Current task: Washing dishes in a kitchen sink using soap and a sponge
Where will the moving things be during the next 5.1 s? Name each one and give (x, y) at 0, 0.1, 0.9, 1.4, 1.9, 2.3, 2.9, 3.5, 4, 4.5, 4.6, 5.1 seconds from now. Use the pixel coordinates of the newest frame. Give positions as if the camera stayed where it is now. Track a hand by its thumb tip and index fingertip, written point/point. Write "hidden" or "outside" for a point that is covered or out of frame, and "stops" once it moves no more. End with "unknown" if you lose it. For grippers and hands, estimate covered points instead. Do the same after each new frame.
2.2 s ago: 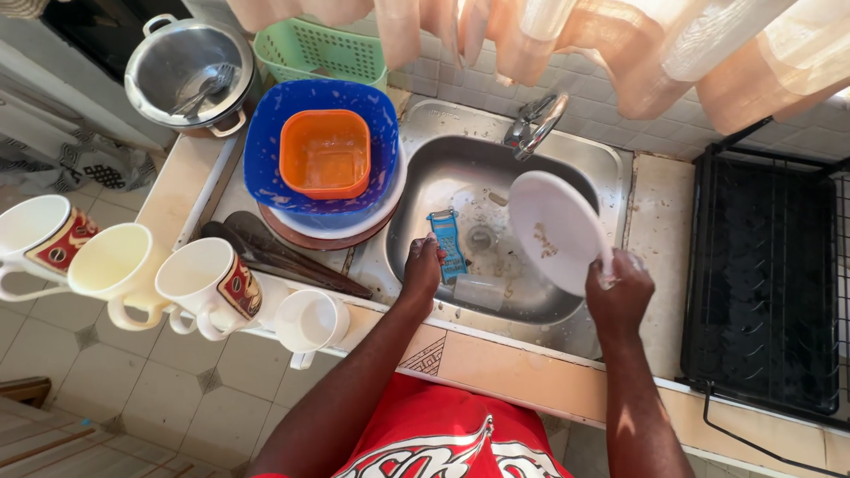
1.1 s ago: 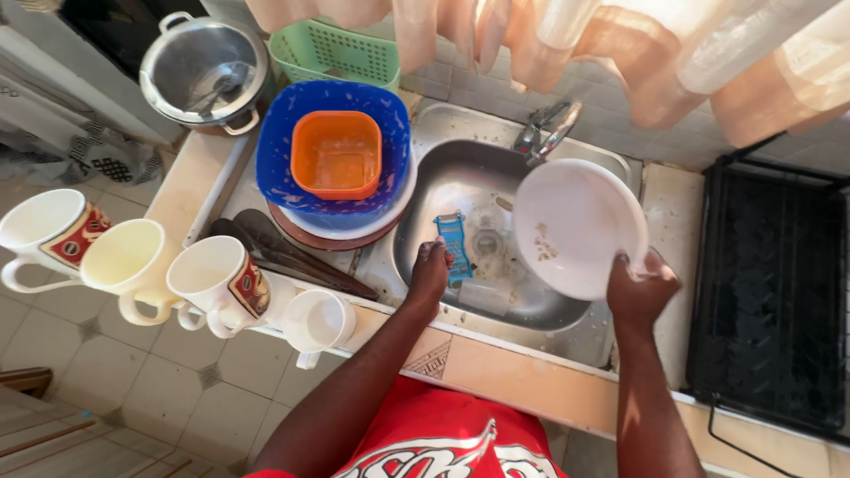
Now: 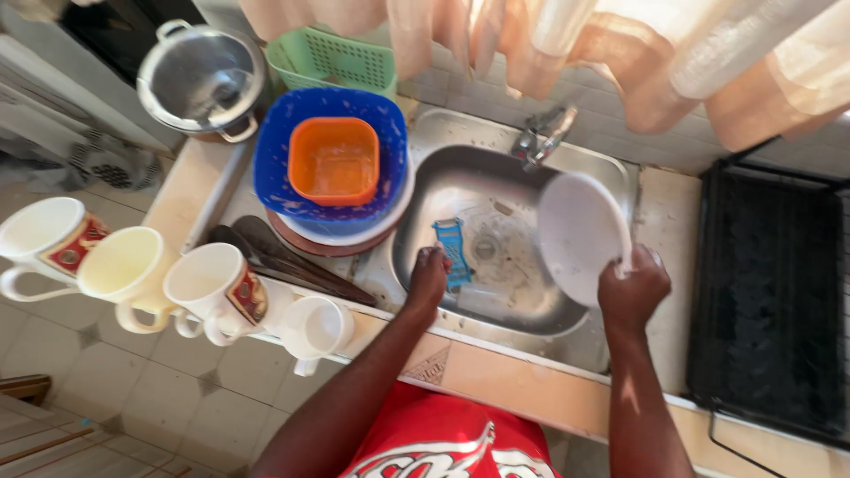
white plastic plate: (583, 239) (575, 233) (556, 243) (573, 234) (539, 241) (519, 234) stops
blue hand grater: (453, 254) (453, 254) (453, 254) (453, 254) (453, 254) (453, 254) (453, 254) (431, 228) (506, 247) (510, 284) (513, 291) (536, 294)
pink scrubbing cloth: hidden hidden hidden hidden hidden hidden hidden hidden (508, 252) (527, 267) (526, 268) (535, 266)
left hand: (437, 246)/(443, 254) (437, 246)/(443, 254) (478, 257)/(482, 257) (465, 249)/(472, 243) (429, 242)/(433, 242) (422, 241)/(429, 242) (421, 240)/(430, 243) (426, 240)/(404, 239) (478, 251)/(473, 259) (476, 262)/(473, 250) stops
right hand: (621, 259)/(622, 261) (615, 261)/(621, 266) (590, 274)/(608, 268) (598, 273)/(618, 272) (582, 251)/(598, 248) (565, 252)/(578, 241) (435, 271)/(432, 265) (427, 250)/(437, 246) (497, 245)/(497, 236) (524, 259)/(529, 252) (525, 265)/(529, 250) (529, 270)/(533, 251)

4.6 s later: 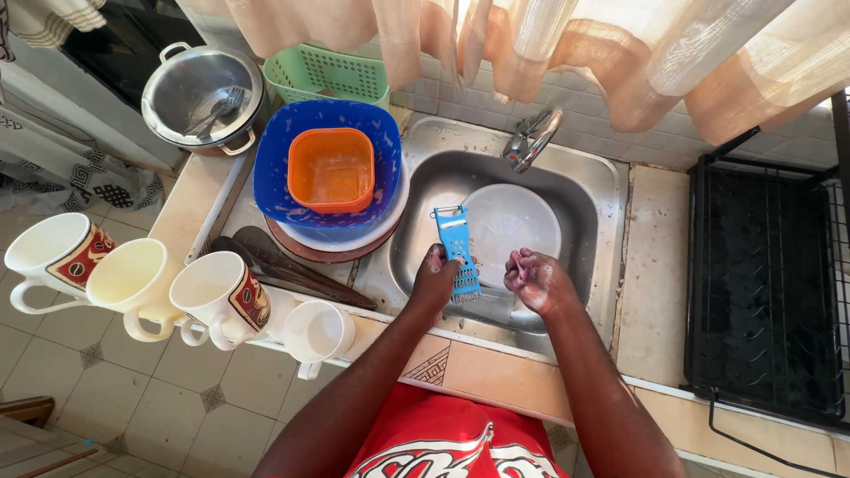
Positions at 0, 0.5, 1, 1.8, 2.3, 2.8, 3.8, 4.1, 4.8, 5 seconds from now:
blue hand grater: (457, 252) (471, 254) (494, 244) (487, 223) (492, 237) (510, 239) (506, 220) (489, 220) (501, 244) (499, 245)
pink scrubbing cloth: (519, 268) (528, 266) (545, 265) (570, 281) (573, 272) (535, 252) (484, 244) (476, 256) (498, 202) (497, 204)
left hand: (468, 263)/(465, 253) (465, 263)/(465, 254) (488, 233)/(488, 239) (475, 239)/(467, 235) (478, 246)/(476, 235) (479, 228)/(504, 234) (471, 225)/(497, 241) (458, 225)/(492, 233) (490, 235)/(497, 220) (489, 231)/(495, 215)
right hand: (518, 265)/(522, 251) (522, 271)/(525, 252) (545, 258)/(551, 253) (569, 271)/(574, 266) (573, 264)/(578, 258) (529, 256)/(537, 249) (490, 250)/(486, 239) (473, 271)/(473, 266) (503, 211)/(498, 211) (497, 217)/(493, 215)

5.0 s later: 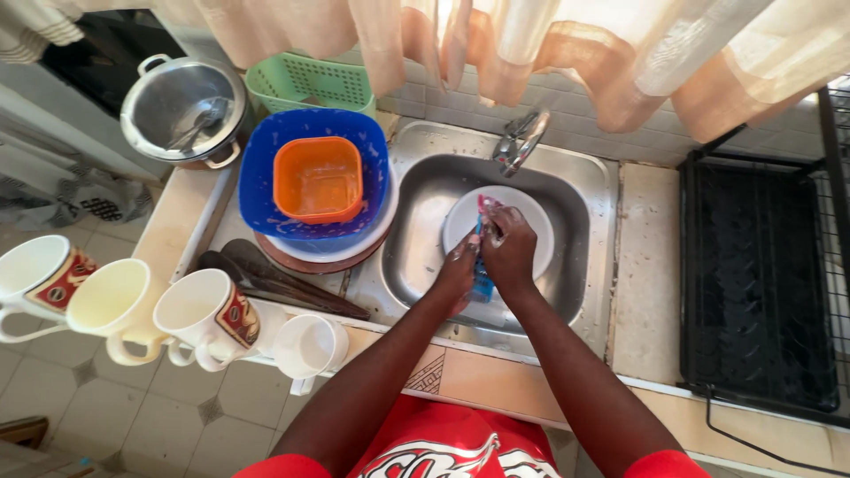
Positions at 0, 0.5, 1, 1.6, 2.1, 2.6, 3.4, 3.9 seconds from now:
blue hand grater: (481, 262) (473, 252) (472, 245) (480, 251) (471, 237) (461, 233) (461, 240) (469, 241)
pink scrubbing cloth: (486, 208) (483, 212) (486, 216) (491, 217) (466, 276) (465, 281) (482, 289) (468, 288)
left hand: (479, 235)/(485, 219) (467, 239)/(468, 229) (464, 234)/(470, 226) (476, 234)/(480, 228) (451, 224)/(483, 226) (439, 221)/(475, 225) (442, 227)/(475, 236) (451, 229)/(483, 242)
right hand: (486, 221)/(483, 219) (477, 229)/(472, 224) (477, 230)/(474, 232) (491, 224)/(490, 223) (464, 277)/(463, 275) (460, 291)/(459, 295) (481, 291)/(483, 287) (462, 291)/(464, 286)

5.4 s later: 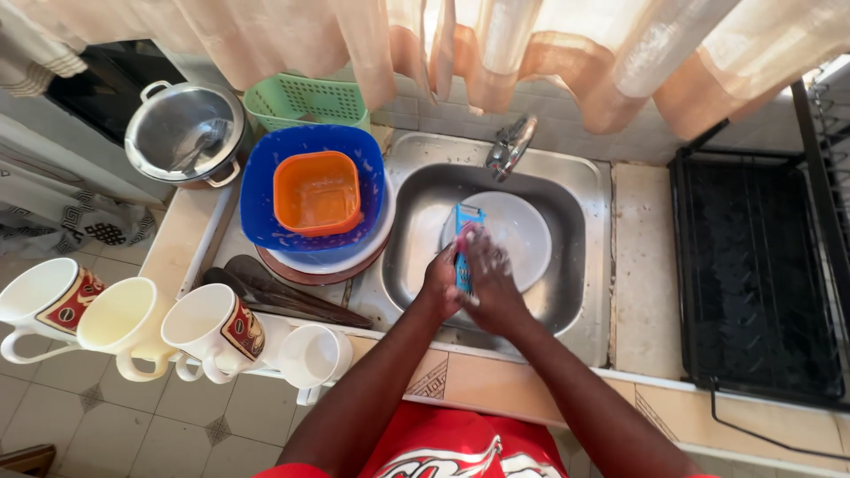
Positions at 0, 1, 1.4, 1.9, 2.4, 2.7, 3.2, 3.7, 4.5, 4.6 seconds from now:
blue hand grater: (464, 252) (466, 252) (466, 254) (461, 247) (467, 249) (487, 269) (482, 280) (476, 289) (478, 275) (473, 275)
pink scrubbing cloth: (466, 238) (453, 254) (466, 272) (457, 280) (503, 255) (499, 228) (496, 231) (477, 237) (492, 238) (487, 233)
left hand: (460, 228)/(481, 230) (455, 229)/(485, 232) (452, 234)/(491, 236) (443, 235)/(478, 239) (450, 240)/(463, 231) (494, 261)/(486, 229) (505, 265)/(508, 246) (492, 262)/(495, 248) (480, 248)/(480, 225) (473, 244)/(480, 228)
right hand: (444, 293)/(467, 238) (441, 308)/(449, 259) (471, 293)/(464, 282) (468, 301)/(462, 290) (511, 256)/(505, 236) (505, 234)/(499, 226) (497, 250)/(495, 249) (483, 254)/(478, 252) (496, 235)/(497, 223) (483, 242)/(486, 241)

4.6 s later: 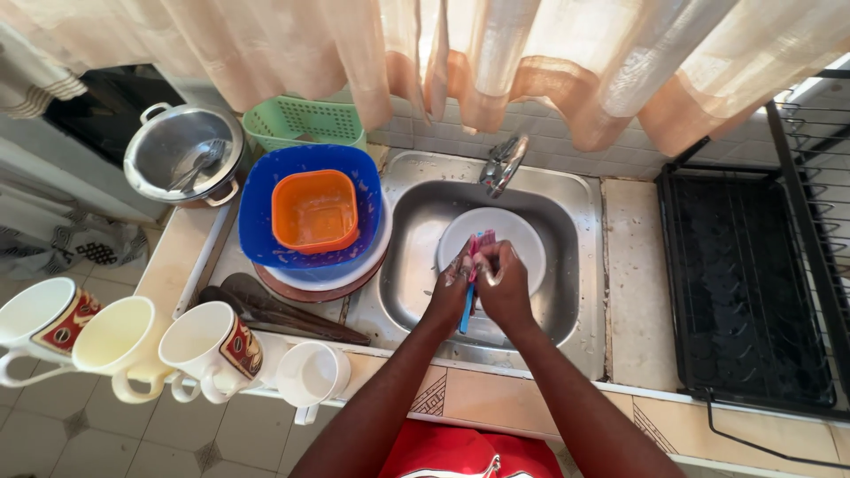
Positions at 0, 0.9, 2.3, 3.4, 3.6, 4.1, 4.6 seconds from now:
pink scrubbing cloth: (483, 247) (464, 301) (500, 258) (501, 254) (507, 252) (517, 254) (488, 281)
left hand: (470, 258)/(476, 242) (454, 256)/(449, 230) (459, 254)/(484, 275) (461, 257)/(488, 271) (465, 255)/(494, 273) (452, 249)/(490, 255) (454, 256)/(479, 254)
right hand: (479, 255)/(482, 255) (458, 307)/(462, 304) (484, 268)/(492, 253) (499, 258)/(490, 250) (506, 249)/(501, 246) (504, 250)/(504, 252) (481, 284)/(480, 279)

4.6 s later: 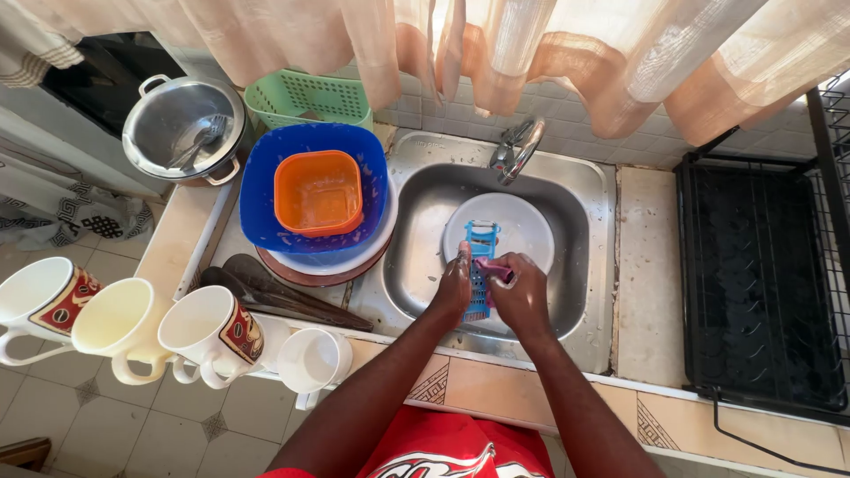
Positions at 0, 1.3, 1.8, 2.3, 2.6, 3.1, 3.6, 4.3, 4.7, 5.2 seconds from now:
blue hand grater: (478, 271) (468, 265) (461, 266) (460, 261) (460, 263) (466, 264) (471, 272) (475, 282) (473, 271) (482, 280)
pink scrubbing cloth: (495, 272) (490, 292) (477, 303) (469, 307) (466, 308) (473, 318) (493, 312) (497, 256) (494, 309) (501, 265)
left hand: (462, 244)/(487, 243) (438, 236)/(478, 232) (430, 237)/(472, 232) (429, 237)/(470, 231) (430, 237)/(473, 232) (436, 237)/(482, 236) (461, 239)/(479, 262) (473, 247)/(478, 249) (462, 242)/(456, 240) (464, 243)/(495, 265)
right hand: (489, 275)/(487, 269) (487, 301)/(484, 294) (486, 312)/(476, 307) (474, 319)/(461, 311) (476, 320)/(463, 313) (474, 325)/(465, 317) (491, 285)/(486, 279) (487, 247)/(493, 236) (481, 308)/(480, 298) (503, 269)/(498, 264)

